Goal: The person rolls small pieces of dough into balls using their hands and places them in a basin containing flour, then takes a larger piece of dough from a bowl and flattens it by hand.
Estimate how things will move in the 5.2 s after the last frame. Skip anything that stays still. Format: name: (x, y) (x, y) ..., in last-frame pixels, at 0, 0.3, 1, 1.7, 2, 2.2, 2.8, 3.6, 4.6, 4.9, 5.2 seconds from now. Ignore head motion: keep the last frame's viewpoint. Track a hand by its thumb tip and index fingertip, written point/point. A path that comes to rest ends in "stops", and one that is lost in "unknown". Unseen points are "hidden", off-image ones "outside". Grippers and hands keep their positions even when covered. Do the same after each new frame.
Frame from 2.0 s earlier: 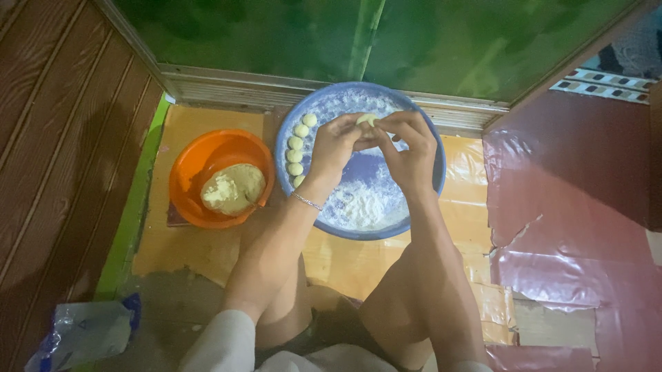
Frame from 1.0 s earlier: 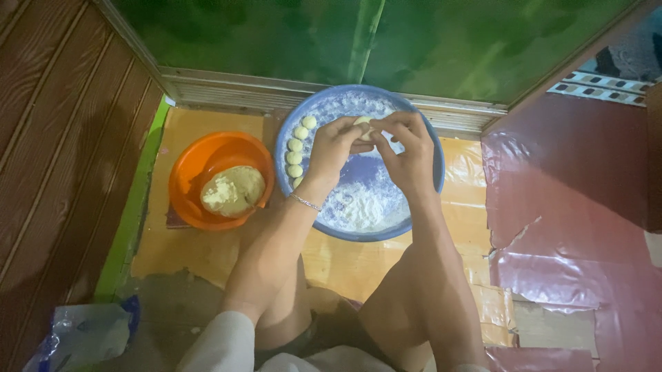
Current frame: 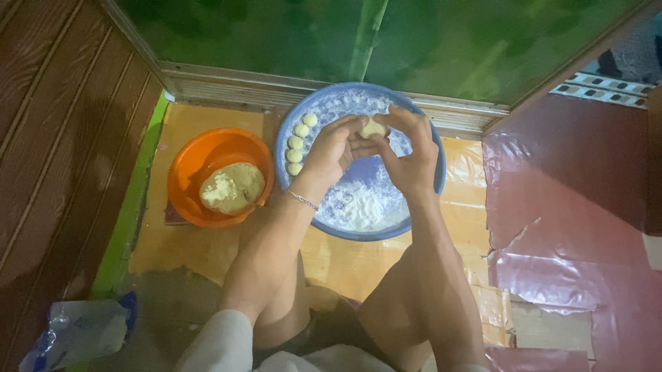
small pale dough piece: (372, 128) (372, 128) (370, 134) (382, 134) (384, 134) (381, 135) (383, 134) (383, 128) (377, 145) (382, 138) (383, 135)
left hand: (370, 116)/(373, 121) (369, 118)/(375, 122) (372, 120)/(374, 126) (374, 121)/(388, 121) (371, 123)/(390, 122) (369, 122)/(390, 122) (369, 116)/(391, 122) (372, 119)/(387, 125) (381, 133)/(388, 137) (384, 132)/(385, 131) (381, 129)/(385, 126)
right hand: (375, 132)/(390, 110) (381, 128)/(398, 103) (376, 133)/(404, 97) (378, 133)/(410, 95) (377, 134)/(407, 94) (377, 135)/(406, 97) (370, 138)/(404, 91) (398, 124)/(425, 83) (369, 164)/(387, 110) (370, 159)/(387, 113) (369, 152)/(383, 119)

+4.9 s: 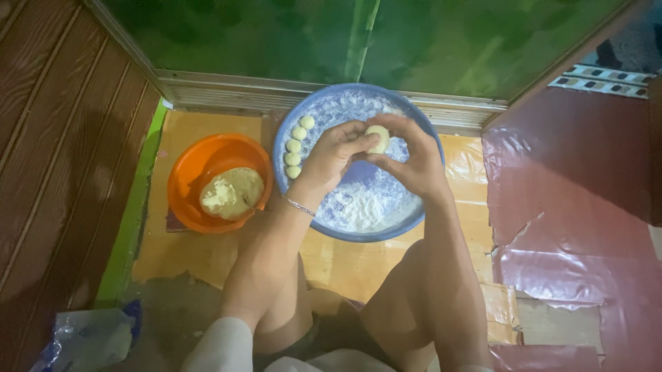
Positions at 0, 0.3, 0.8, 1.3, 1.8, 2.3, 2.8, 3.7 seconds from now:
small pale dough piece: (376, 138) (378, 136) (352, 147) hidden hidden hidden hidden hidden
left hand: (378, 133)/(380, 132) (376, 130)/(380, 126) (319, 102)/(379, 102) (335, 121)/(392, 108) (324, 134)/(365, 116) (337, 124)/(387, 107) (323, 112)/(385, 104) (335, 116)/(393, 105)
right hand: (365, 160)/(381, 114) (364, 154)/(377, 120) (340, 159)/(347, 125) (344, 151)/(339, 114) (347, 164)/(330, 136) (346, 165)/(334, 132) (355, 152)/(345, 120) (350, 162)/(338, 131)

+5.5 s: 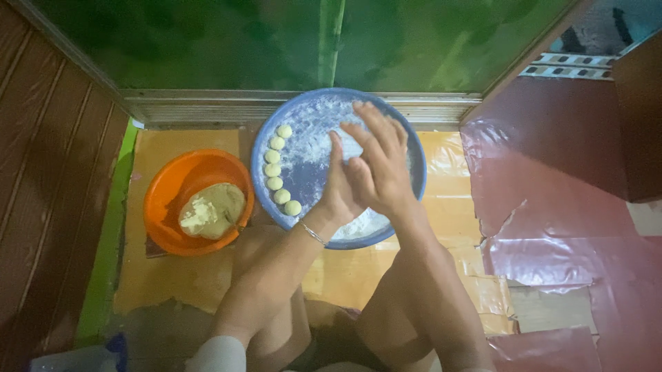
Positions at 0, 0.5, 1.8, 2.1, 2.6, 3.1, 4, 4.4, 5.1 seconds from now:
left hand: (332, 124)/(387, 122) (320, 125)/(360, 108) (304, 126)/(370, 115) (315, 125)/(375, 118) (302, 123)/(362, 104) (317, 136)/(380, 127) (289, 237)/(344, 188) (322, 256)/(333, 209) (284, 237)/(352, 197)
right hand: (348, 162)/(336, 128) (324, 181)/(309, 150) (342, 165)/(328, 132) (350, 162)/(326, 139) (336, 172)/(308, 153) (344, 174)/(316, 147) (295, 256)/(291, 215) (320, 273)/(326, 223) (338, 295)/(314, 279)

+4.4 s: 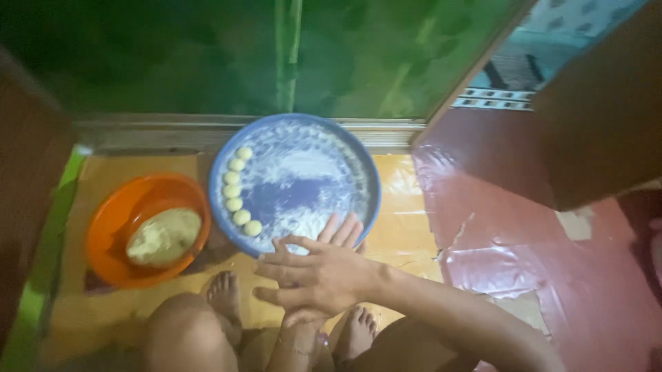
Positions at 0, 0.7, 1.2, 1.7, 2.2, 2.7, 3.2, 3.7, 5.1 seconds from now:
left hand: (273, 260)/(285, 216) (233, 241)/(300, 199) (257, 237)/(294, 212) (247, 245)/(289, 210) (247, 243)/(302, 209) (268, 247)/(319, 212) (293, 252)/(325, 215) (246, 250)/(300, 209) (246, 247)/(306, 209)
right hand: (271, 275)/(276, 225) (290, 298)/(265, 282) (277, 318)/(252, 298) (280, 306)/(257, 298) (282, 309)/(262, 291) (279, 313)/(252, 293) (286, 293)/(270, 284) (281, 328)/(263, 319) (284, 306)/(260, 297)

